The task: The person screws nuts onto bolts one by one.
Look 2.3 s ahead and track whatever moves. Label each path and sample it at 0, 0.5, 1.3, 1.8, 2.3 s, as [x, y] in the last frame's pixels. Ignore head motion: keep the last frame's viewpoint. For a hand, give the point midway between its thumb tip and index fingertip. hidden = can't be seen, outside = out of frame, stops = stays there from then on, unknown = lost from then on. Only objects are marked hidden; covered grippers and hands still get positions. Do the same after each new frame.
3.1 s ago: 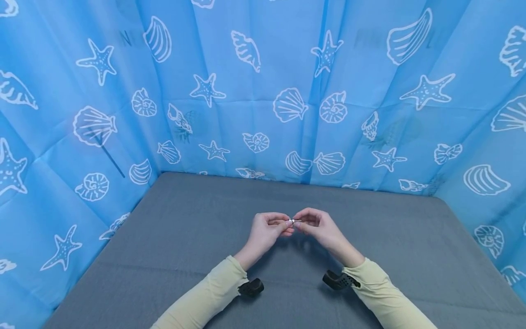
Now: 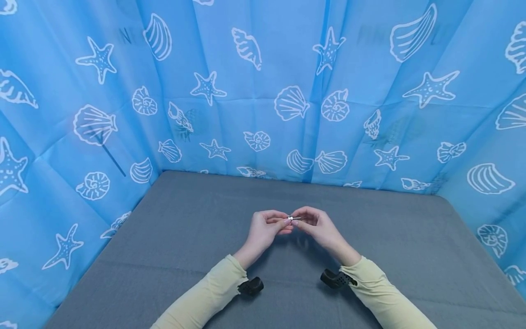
silver metal bolt: [294, 218] [293, 219] [287, 225] [283, 230] [283, 226]
small silver nut: [292, 218] [290, 219] [285, 225] stops
left hand: [295, 219] [294, 219] [288, 224] stops
right hand: [297, 219] [297, 219] [298, 225] [293, 229] [293, 226]

